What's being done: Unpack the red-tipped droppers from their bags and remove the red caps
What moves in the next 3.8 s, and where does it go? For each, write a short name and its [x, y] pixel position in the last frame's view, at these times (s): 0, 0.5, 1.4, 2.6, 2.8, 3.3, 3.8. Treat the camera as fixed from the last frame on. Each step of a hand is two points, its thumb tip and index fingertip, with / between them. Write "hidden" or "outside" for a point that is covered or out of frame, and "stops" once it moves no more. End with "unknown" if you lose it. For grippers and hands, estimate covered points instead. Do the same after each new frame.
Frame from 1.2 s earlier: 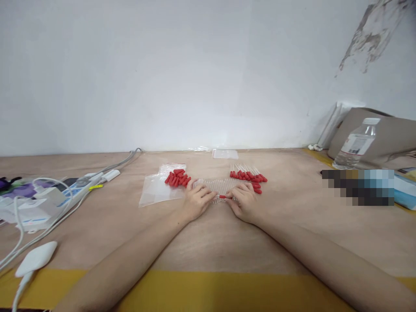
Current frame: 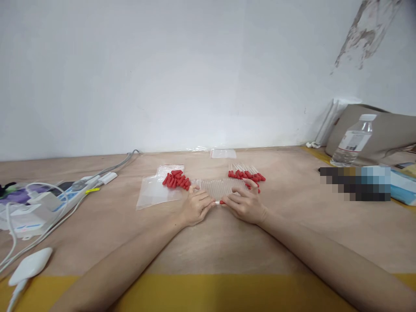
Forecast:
red dropper cap: [222, 202] [222, 205] hidden [258, 174] hidden hidden hidden
clear glass dropper tube: [216, 203] [217, 205] [211, 201] [205, 191] hidden hidden hidden
red dropper cap: hidden hidden hidden hidden [253, 169] [248, 166] [223, 192]
clear glass dropper tube: hidden hidden hidden hidden hidden [243, 161] [214, 191]
left hand: [214, 202]/[212, 206] [215, 204]/[212, 208] [206, 199]/[204, 206] [210, 194]/[211, 188] [210, 195]/[212, 186] [208, 194]/[211, 183] [214, 193]/[218, 187]
right hand: [226, 202]/[223, 202] [224, 204]/[221, 204] [239, 196]/[232, 196] [256, 172]/[255, 174] [248, 170]/[251, 173] [248, 166]/[249, 172] [225, 194]/[222, 192]

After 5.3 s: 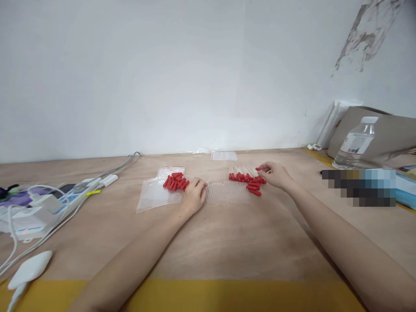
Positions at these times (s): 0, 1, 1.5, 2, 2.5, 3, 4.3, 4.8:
red dropper cap: [259, 169] [263, 178] hidden hidden hidden hidden hidden hidden
red dropper cap: hidden hidden [260, 169] [222, 190] [221, 196] hidden [264, 185] [262, 186]
clear glass dropper tube: hidden hidden [253, 166] [212, 187] [216, 196] [217, 199] [210, 191] hidden
left hand: [203, 187]/[208, 186] [213, 196]/[212, 190] [212, 195]/[213, 187] [210, 190]/[213, 180] [214, 196]/[218, 194] [215, 202]/[218, 200] [215, 196]/[215, 194] [217, 200]/[217, 190]
right hand: [259, 172]/[258, 171] [266, 179]/[264, 177] [262, 172]/[257, 169] [228, 191]/[221, 186] [221, 198]/[218, 195] [224, 202]/[218, 200] [269, 186]/[266, 185] [267, 187]/[263, 184]

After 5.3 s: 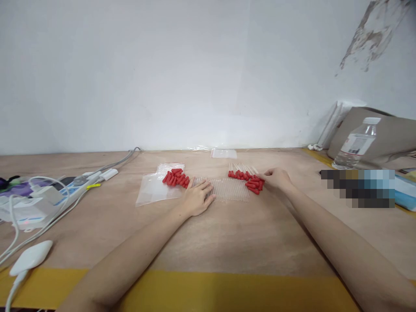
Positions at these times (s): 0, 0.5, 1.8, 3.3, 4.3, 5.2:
red dropper cap: [261, 176] [257, 169] hidden [269, 185] stops
clear glass dropper tube: hidden [250, 161] [218, 192] [211, 190] hidden hidden
clear glass dropper tube: hidden hidden hidden hidden [258, 156] [217, 191]
left hand: [215, 195]/[215, 187] [213, 192]/[214, 178] [214, 196]/[215, 197] [217, 193]/[216, 191] [215, 194]/[216, 183] [215, 196]/[218, 195]
right hand: [260, 176]/[264, 180] [255, 167]/[257, 173] [222, 197]/[220, 195] [263, 181]/[267, 184] [259, 164]/[260, 171] [221, 196]/[216, 194]

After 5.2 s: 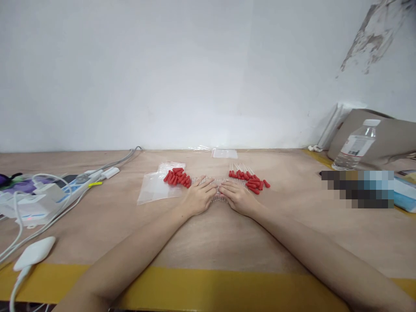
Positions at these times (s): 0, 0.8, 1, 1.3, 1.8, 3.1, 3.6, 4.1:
red dropper cap: hidden hidden [243, 175] [272, 166] [263, 177] hidden hidden hidden
clear glass dropper tube: [218, 191] [220, 197] [201, 185] [210, 182] [215, 187] hidden hidden hidden
clear glass dropper tube: hidden hidden hidden hidden hidden [224, 179] [220, 189] [221, 194]
left hand: [216, 196]/[219, 194] [212, 196]/[218, 197] [202, 185]/[205, 185] [206, 183]/[212, 179] [220, 191]/[218, 188] [214, 190]/[219, 178] [214, 191]/[219, 188] [219, 195]/[220, 194]
right hand: [222, 196]/[217, 193] [233, 196]/[224, 193] [245, 180]/[240, 176] [263, 167]/[265, 166] [260, 176]/[262, 180] [232, 178]/[235, 180] [224, 195]/[221, 188] [226, 196]/[221, 192]

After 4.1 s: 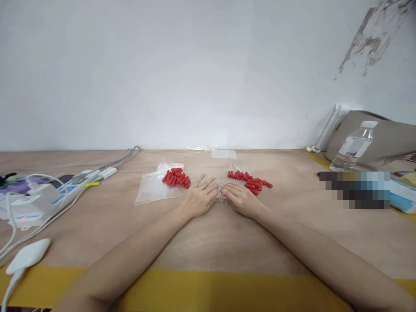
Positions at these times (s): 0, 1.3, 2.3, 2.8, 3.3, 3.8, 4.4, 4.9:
clear glass dropper tube: [220, 194] [216, 184] hidden hidden hidden hidden hidden hidden
red dropper cap: hidden hidden hidden [250, 170] [227, 193] hidden hidden [240, 175]
clear glass dropper tube: hidden hidden hidden [247, 159] [220, 192] [221, 192] [222, 195] [206, 183]
left hand: [217, 196]/[218, 195] [215, 185]/[218, 187] [217, 199]/[218, 190] [216, 200]/[217, 191] [217, 194]/[221, 185] [219, 195]/[223, 190] [220, 198]/[221, 198] [201, 184]/[202, 184]
right hand: [224, 197]/[220, 193] [259, 175]/[260, 175] [247, 174]/[253, 177] [248, 164]/[249, 168] [228, 192]/[228, 194] [225, 197]/[221, 194] [227, 199]/[223, 196] [246, 180]/[241, 176]

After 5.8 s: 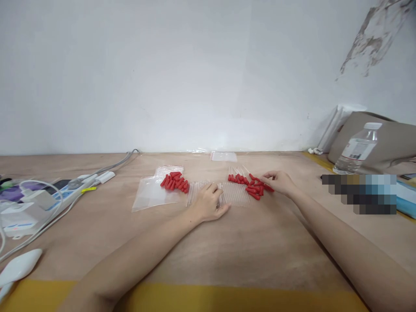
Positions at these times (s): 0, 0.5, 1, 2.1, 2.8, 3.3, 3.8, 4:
red dropper cap: hidden hidden [241, 173] [227, 206] [247, 191] [261, 170] [261, 172] hidden
clear glass dropper tube: hidden hidden [233, 169] [223, 204] [214, 200] [222, 185] [223, 193] hidden
left hand: [228, 203]/[223, 195] [224, 212]/[230, 192] [216, 200]/[217, 182] [220, 206]/[222, 206] [208, 200]/[211, 200] [218, 190]/[223, 190] [231, 205]/[228, 193] [226, 208]/[227, 191]
right hand: [260, 178]/[261, 180] [248, 177]/[252, 177] [240, 172]/[240, 172] [228, 208]/[222, 205] [246, 194]/[240, 189] [261, 173]/[261, 172] [257, 172]/[257, 175] [242, 177]/[246, 179]

